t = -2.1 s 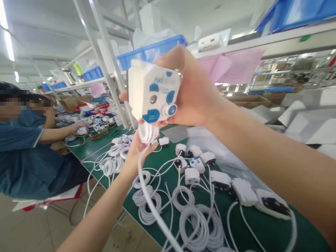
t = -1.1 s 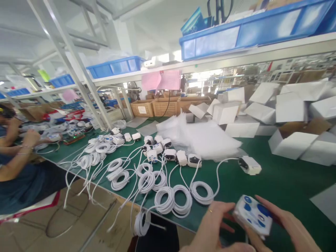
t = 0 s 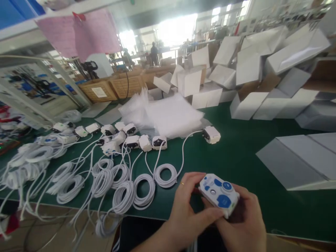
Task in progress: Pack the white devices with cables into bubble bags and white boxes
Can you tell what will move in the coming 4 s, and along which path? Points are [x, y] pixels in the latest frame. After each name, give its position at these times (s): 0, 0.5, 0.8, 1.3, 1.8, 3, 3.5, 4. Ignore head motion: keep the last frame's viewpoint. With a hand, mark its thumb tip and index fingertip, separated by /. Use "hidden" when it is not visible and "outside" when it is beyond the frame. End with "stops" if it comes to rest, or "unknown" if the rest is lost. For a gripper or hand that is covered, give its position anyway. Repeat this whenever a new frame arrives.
white and blue device with coiled cable: [219, 195] [204, 198] [205, 199] [205, 198] [206, 190] hidden [220, 181] hidden
clear bubble bag: hidden hidden hidden hidden hidden [176, 112] [177, 113] [205, 160]
left hand: [230, 216]/[210, 178] [201, 208]/[211, 183] [198, 211]/[212, 183] [201, 209]/[212, 183] [206, 199]/[201, 174] [194, 165]/[191, 173] [176, 119]/[172, 124] [207, 186]/[206, 193]
right hand: [211, 197]/[223, 186] [207, 209]/[204, 180] [207, 210]/[204, 177] [217, 207]/[210, 178] [222, 200]/[214, 176] unknown

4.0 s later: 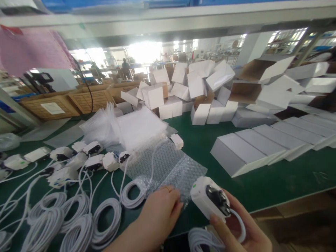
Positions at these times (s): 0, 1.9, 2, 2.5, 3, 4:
white and blue device with coiled cable: hidden [169, 163] [168, 162] [160, 165] [162, 163] [168, 171]
clear bubble bag: [167, 170] [180, 168] [182, 172] [178, 173] [175, 166] [177, 165]
left hand: [174, 195]/[174, 204] [171, 190]/[181, 189] [174, 201]/[187, 199] [163, 186]/[173, 184] [161, 186]/[164, 184] [173, 166]/[168, 166]

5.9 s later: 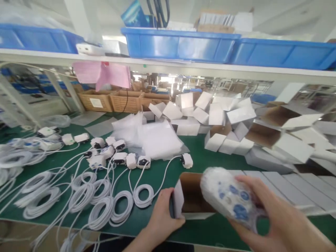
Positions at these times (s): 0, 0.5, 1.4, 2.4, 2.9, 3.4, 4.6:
white and blue device with coiled cable: hidden [203, 204] [185, 196] [186, 186] [185, 187] [186, 187] [185, 177]
clear bubble bag: hidden [207, 205] [185, 196] [186, 186] [185, 187] [184, 186] [181, 185]
white cardboard box: [193, 196] [188, 193] [188, 188] [189, 183] [185, 181] [187, 184] [190, 188]
left hand: [178, 216]/[176, 189] [180, 211]/[178, 188] [174, 207]/[176, 184] [187, 191]/[186, 200] [185, 191]/[184, 202] [190, 208]/[201, 200] [173, 184]/[178, 173]

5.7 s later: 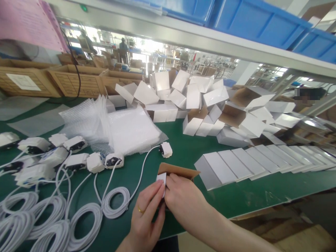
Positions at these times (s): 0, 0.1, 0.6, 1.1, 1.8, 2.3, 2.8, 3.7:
white and blue device with coiled cable: [169, 201] [169, 201] [180, 199] [184, 197] [188, 207] [185, 211] [183, 213] hidden
white cardboard box: [172, 185] [173, 188] [181, 191] [184, 189] [184, 192] [184, 192] [183, 194] [186, 219]
left hand: [158, 202]/[165, 187] [158, 201]/[167, 189] [175, 212]/[178, 196] [183, 207]/[193, 199] [187, 209]/[195, 195] [185, 215]/[188, 199] [186, 216]/[185, 200] outside/[179, 229]
right hand: [166, 192]/[160, 192] [171, 192]/[161, 196] [187, 187]/[179, 177] [195, 188]/[184, 177] [194, 188]/[184, 175] [183, 188]/[175, 181] [181, 189]/[174, 182] [180, 243]/[172, 211]

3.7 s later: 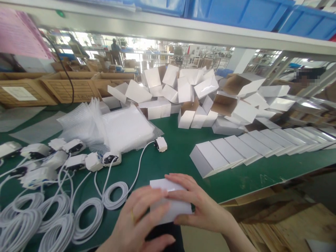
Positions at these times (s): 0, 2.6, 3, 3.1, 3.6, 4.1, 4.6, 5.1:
white cardboard box: [171, 201] [295, 148] [283, 152] stops
white and blue device with coiled cable: [161, 144] [161, 144] [161, 144] [159, 146] [181, 169] [190, 171] [188, 167] [189, 167]
right hand: [172, 225]/[164, 198] [276, 143]/[285, 139] [165, 161]/[166, 146] [160, 156]/[159, 139] [179, 172]/[175, 162] [126, 222]/[117, 215] [167, 195]/[160, 196] [139, 187]/[135, 191]

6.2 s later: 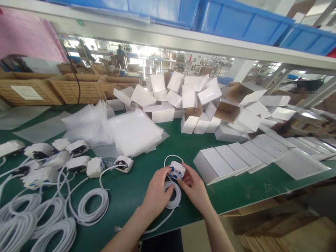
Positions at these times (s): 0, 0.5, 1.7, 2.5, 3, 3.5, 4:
white and blue device with coiled cable: [177, 171] [176, 171] [177, 178] [175, 177] [175, 174] stops
left hand: [168, 183]/[172, 170] [174, 178]/[178, 162] [176, 185]/[178, 166] [174, 180]/[173, 166] [168, 169]/[173, 160] stops
right hand: [179, 179]/[181, 165] [175, 181]/[179, 168] [175, 188]/[182, 168] [183, 173]/[177, 162] stops

